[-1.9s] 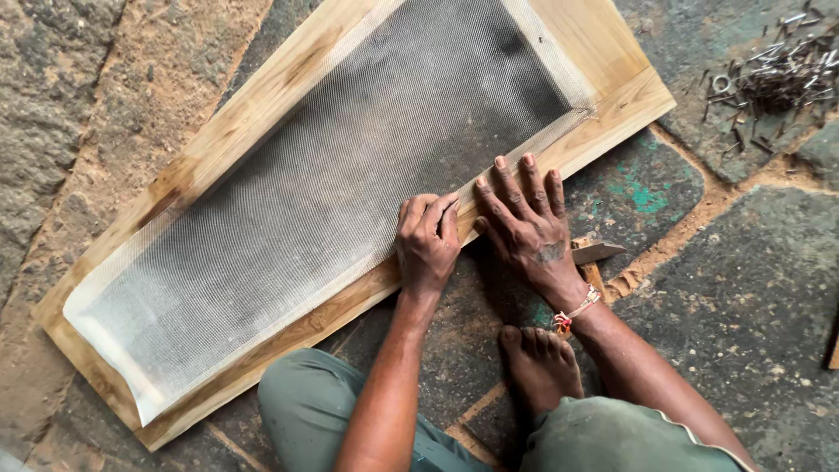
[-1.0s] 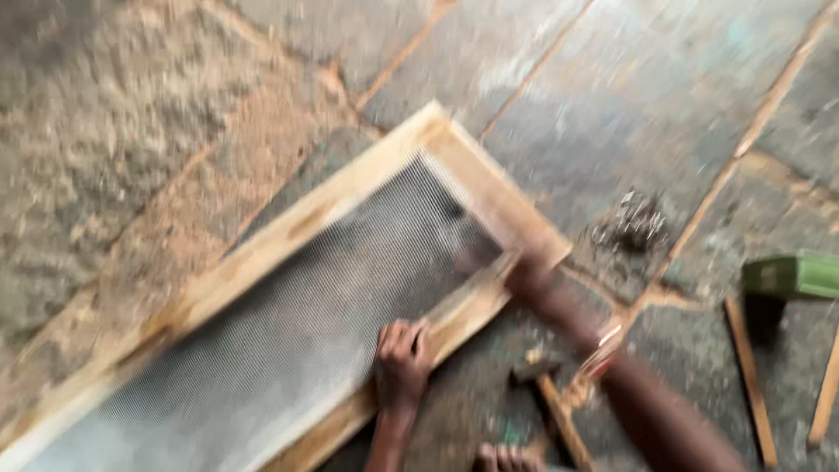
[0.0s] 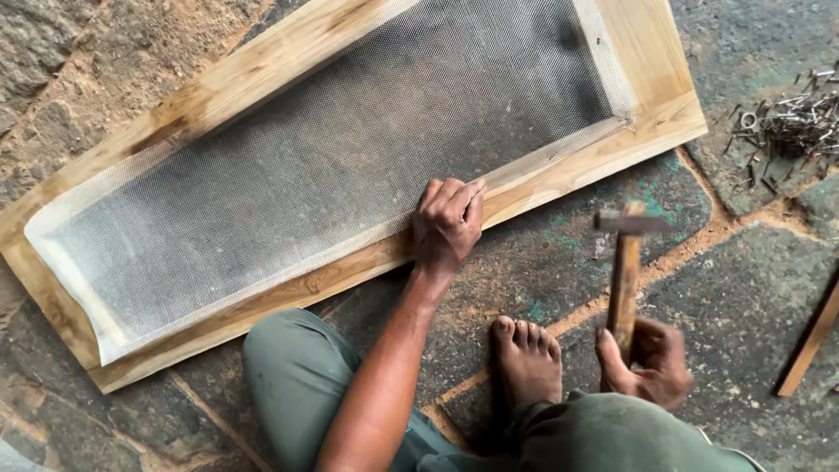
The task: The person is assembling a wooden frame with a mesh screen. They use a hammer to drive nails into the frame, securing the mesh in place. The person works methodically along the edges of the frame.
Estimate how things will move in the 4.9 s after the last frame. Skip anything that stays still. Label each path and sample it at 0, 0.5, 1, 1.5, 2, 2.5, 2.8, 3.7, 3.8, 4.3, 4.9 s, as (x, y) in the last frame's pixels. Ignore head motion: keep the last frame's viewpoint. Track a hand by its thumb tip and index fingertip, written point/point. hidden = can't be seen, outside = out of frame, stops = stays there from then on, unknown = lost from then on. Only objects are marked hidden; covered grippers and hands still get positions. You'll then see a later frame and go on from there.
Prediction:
wooden-handled hammer: (625, 275) (538, 237) (533, 237) (529, 229) (532, 232) (537, 231) (518, 237) (511, 236) (547, 234) (534, 235) (532, 247)
left hand: (479, 189)/(478, 181) (479, 190)/(478, 180) (479, 189)/(477, 182) (479, 191)/(476, 184) (467, 195)/(470, 175) (459, 199)/(462, 181) (457, 197)/(460, 177) (453, 197)/(452, 176) (450, 201)/(447, 177) (446, 201)/(440, 176) (446, 201)/(439, 177)
right hand: (604, 333)/(627, 325) (550, 287)/(557, 253) (537, 292)/(547, 258) (536, 292)/(555, 257) (537, 292)/(555, 263) (539, 286)/(555, 266) (536, 286)/(543, 267) (527, 290)/(540, 261) (532, 290)/(554, 258) (530, 287)/(552, 253) (528, 282)/(528, 273)

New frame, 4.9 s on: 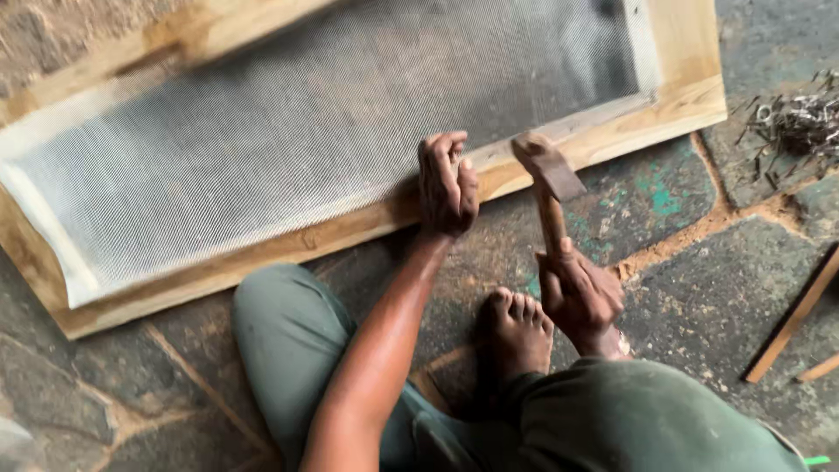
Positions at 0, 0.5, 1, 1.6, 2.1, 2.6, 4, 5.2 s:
wooden-handled hammer: (552, 216) (546, 222) (572, 263) stops
wooden frame with mesh screen: (351, 118) (351, 118) (357, 85) (337, 31) (322, 35) (343, 69) stops
small metal nail: hidden hidden hidden hidden hidden (553, 214) (398, 112) (400, 105)
left hand: (466, 161)/(460, 135) (466, 163)/(461, 138) (467, 201)/(463, 168) (447, 139)/(441, 108) (361, 164)/(345, 151) (477, 214)/(477, 196) (396, 120)/(393, 106) (395, 118)/(396, 98)
right hand: (542, 252)/(544, 242) (547, 280)/(566, 246) (599, 277)/(613, 259) (766, 193)/(760, 188) (734, 173)/(743, 184) (576, 212)/(571, 207) (424, 160)/(417, 110) (428, 123)/(410, 67)

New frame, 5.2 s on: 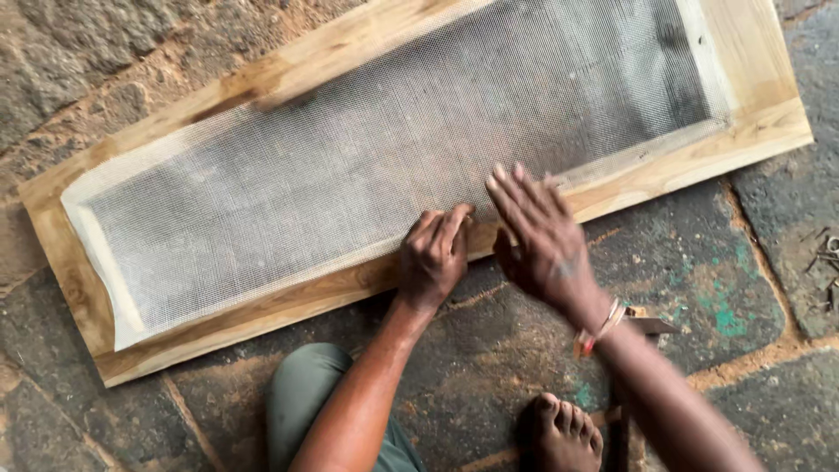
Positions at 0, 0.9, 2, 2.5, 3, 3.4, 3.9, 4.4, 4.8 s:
left hand: (464, 220)/(469, 204) (453, 225)/(465, 217) (458, 228)/(465, 219) (459, 226)/(462, 219) (457, 227)/(461, 219) (453, 230)/(458, 222) (453, 228)/(457, 221) (458, 231)/(463, 222) (459, 232)/(464, 221)
right hand: (495, 228)/(487, 178) (426, 76)/(457, 4) (486, 102)/(519, 41) (466, 272)/(485, 219) (463, 280)/(483, 219) (463, 281)/(482, 219) (460, 284)/(481, 220) (462, 283)/(483, 220) (574, 333)/(621, 295)

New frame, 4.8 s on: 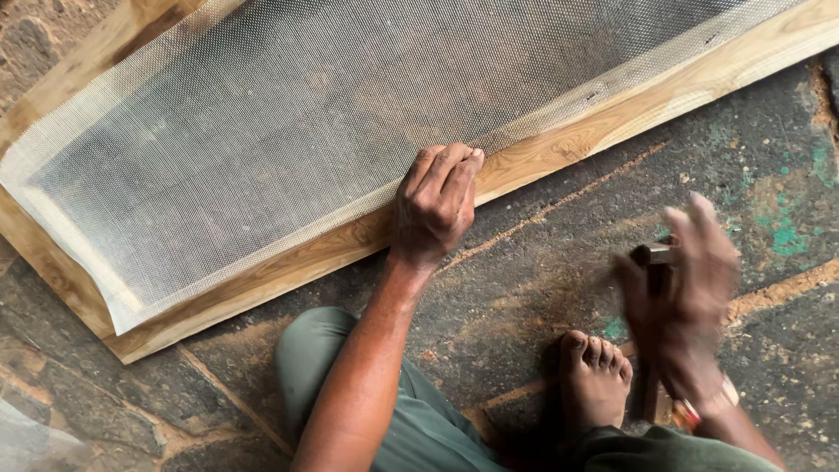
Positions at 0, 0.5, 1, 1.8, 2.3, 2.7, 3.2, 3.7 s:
wooden-handled hammer: (655, 282) (687, 299) (543, 209) (534, 192) (547, 205) (533, 205) (558, 215) (555, 204)
left hand: (472, 164)/(478, 152) (471, 158)/(466, 148) (470, 158)/(460, 152) (470, 161)/(447, 145) (444, 173)/(435, 143) (442, 179)/(435, 145) (447, 178)/(437, 144) (439, 178)/(427, 143)
right hand: (609, 266)/(669, 220) (677, 324)/(709, 315) (559, 263)/(583, 224) (561, 254)/(572, 213) (557, 254)/(578, 220) (552, 256)/(568, 220) (552, 250)/(564, 217) (541, 258)/(559, 224)

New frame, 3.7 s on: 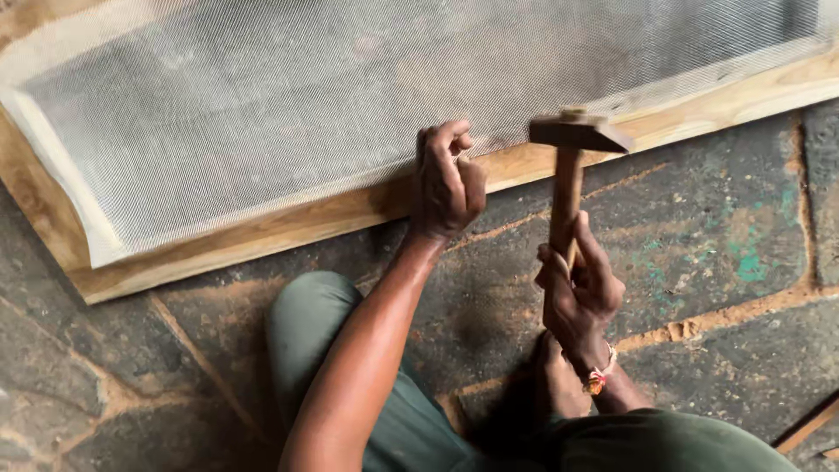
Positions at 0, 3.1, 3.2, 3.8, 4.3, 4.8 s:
wooden-handled hammer: (568, 197) (609, 292) stops
left hand: (462, 158)/(461, 120) (342, 142)/(317, 111) (405, 165)/(388, 133) (477, 225)/(479, 207) (454, 224)/(455, 206) (459, 222)/(459, 205)
right hand: (541, 249)/(565, 219) outside outside outside outside outside

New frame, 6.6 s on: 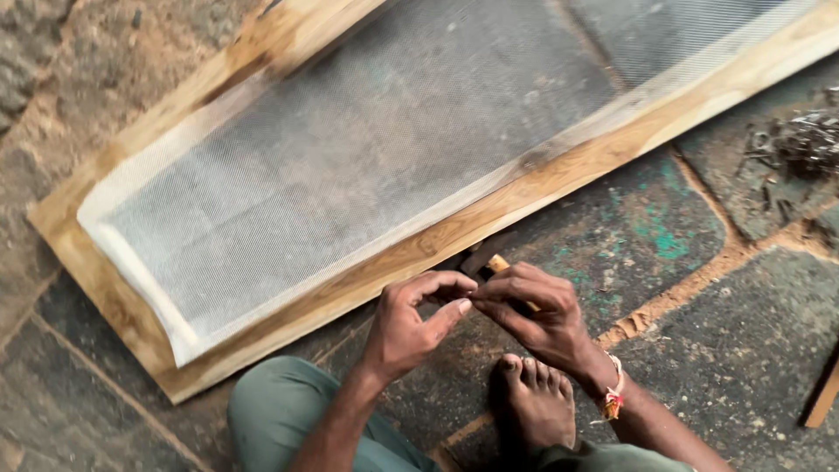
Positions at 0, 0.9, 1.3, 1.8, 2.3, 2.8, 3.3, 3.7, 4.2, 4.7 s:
wooden-handled hammer: (505, 273) (505, 273) (505, 273) (505, 273) (505, 273) (505, 273) (527, 297) (518, 256) (496, 244) (507, 249)
small metal nail: (472, 295) (451, 202) (455, 199) (458, 203) stops
left hand: (466, 304)/(469, 283) (444, 212)/(445, 199) (448, 206)/(447, 194) (449, 210)/(452, 203) (450, 208)/(446, 188) (451, 211)/(452, 187) (452, 210)/(448, 191) (452, 210)/(449, 194) (451, 211)/(438, 187) (430, 221)/(424, 201)
right hand: (484, 308)/(481, 294) (456, 268)/(472, 200) (450, 271)/(467, 206) (449, 272)/(467, 204) (449, 269)/(467, 204) (466, 278)/(502, 210) (540, 325)/(558, 303) (538, 304)/(555, 269) (530, 296)/(529, 269) (532, 292)/(541, 268)

